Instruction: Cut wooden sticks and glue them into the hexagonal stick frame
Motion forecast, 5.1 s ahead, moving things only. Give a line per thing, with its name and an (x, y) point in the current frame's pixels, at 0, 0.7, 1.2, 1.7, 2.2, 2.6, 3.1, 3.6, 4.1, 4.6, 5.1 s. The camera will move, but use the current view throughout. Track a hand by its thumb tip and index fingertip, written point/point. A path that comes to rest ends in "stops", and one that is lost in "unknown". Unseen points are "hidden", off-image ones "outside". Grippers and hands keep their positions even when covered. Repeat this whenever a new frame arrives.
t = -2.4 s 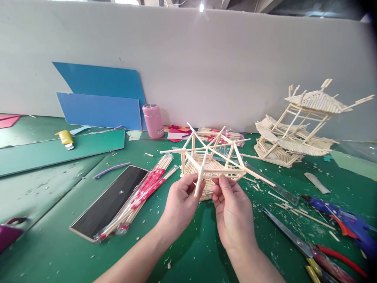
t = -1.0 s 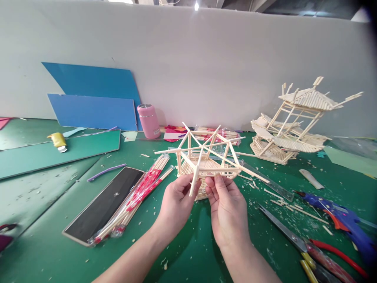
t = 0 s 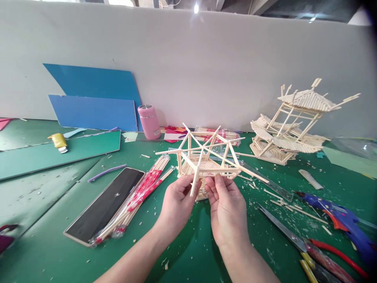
short wooden stick: (214, 177) (212, 176) (207, 174) stops
left hand: (202, 183)/(208, 178) (200, 181)/(204, 182) (196, 179)/(200, 176) (197, 180)/(200, 178) (195, 180)/(199, 179) (195, 179)/(199, 178) (195, 180)/(198, 180) (195, 180)/(198, 179) (195, 179)/(199, 177) stops
right hand: (221, 172)/(219, 178) (216, 173)/(212, 181) (203, 172)/(199, 178) (202, 172)/(199, 176) stops

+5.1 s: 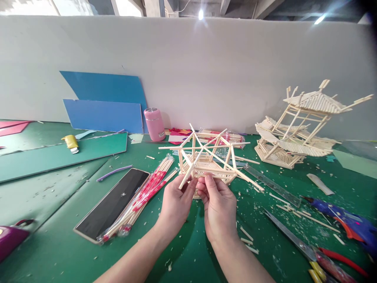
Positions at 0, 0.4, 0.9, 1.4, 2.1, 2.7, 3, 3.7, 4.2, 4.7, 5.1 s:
left hand: (199, 181)/(203, 177) (198, 180)/(203, 177) (199, 180)/(203, 177) (199, 179)/(203, 177) (199, 181)/(202, 182) (198, 180)/(204, 176) (198, 180)/(204, 178) (198, 183)/(201, 187) (196, 175)/(199, 184) (200, 152)/(203, 161) (205, 145)/(203, 163)
right hand: (207, 174)/(204, 176) (207, 174)/(204, 177) (207, 174)/(204, 177) (207, 174)/(204, 177) (207, 174)/(204, 179) (204, 176)/(204, 177) (204, 175)/(203, 176) (216, 192)/(218, 194) (224, 180)/(221, 180) (229, 156)/(226, 164) (230, 154)/(230, 167)

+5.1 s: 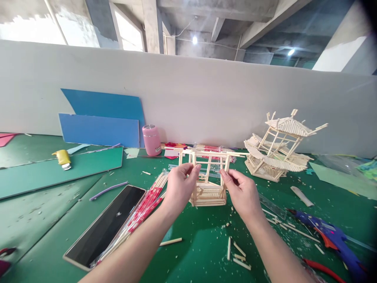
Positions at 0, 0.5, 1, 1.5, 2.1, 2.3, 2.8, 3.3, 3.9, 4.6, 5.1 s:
left hand: (201, 165)/(199, 181) (202, 163)/(201, 179) (206, 164)/(203, 178) (207, 169)/(204, 184) (207, 173)/(208, 183) (206, 173)/(207, 185) (206, 173)/(207, 183) (205, 175)/(206, 185) (200, 170)/(198, 183) (203, 174)/(203, 184) (205, 177)/(207, 185)
right hand: (223, 172)/(224, 184) (230, 173)/(230, 169) (216, 178)/(212, 170) (211, 167)/(209, 171) (208, 164)/(209, 171) (207, 164)/(211, 172) (207, 163)/(210, 171) (207, 162)/(209, 171) (229, 174)/(232, 172) (212, 166)/(211, 174) (211, 166)/(213, 175)

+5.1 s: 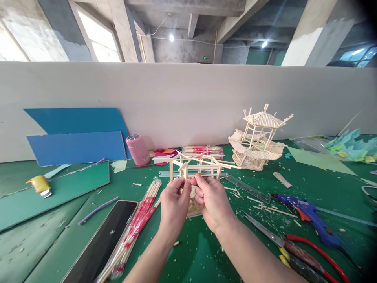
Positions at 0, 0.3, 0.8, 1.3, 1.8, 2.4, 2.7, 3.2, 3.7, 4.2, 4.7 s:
hexagonal wooden stick frame: (195, 182) (195, 182) (195, 182) (195, 182) (193, 183) (193, 182) (193, 182) (194, 185) (194, 195) stops
left hand: (191, 182)/(194, 189) (192, 182)/(194, 190) (191, 181)/(193, 191) (191, 181)/(193, 190) (187, 174)/(187, 187) (187, 173)/(187, 187) (187, 173)/(187, 188) (189, 178)/(189, 192) (192, 211)/(193, 214) (176, 234)/(175, 244) (193, 217)/(196, 228)
right hand: (193, 172)/(197, 179) (195, 172)/(197, 180) (194, 171)/(197, 180) (195, 173)/(195, 179) (216, 176)/(216, 179) (215, 176)/(215, 179) (215, 177)/(215, 179) (216, 180)/(215, 175) (217, 206)/(216, 204) (237, 246)/(233, 238) (214, 204)/(213, 202)

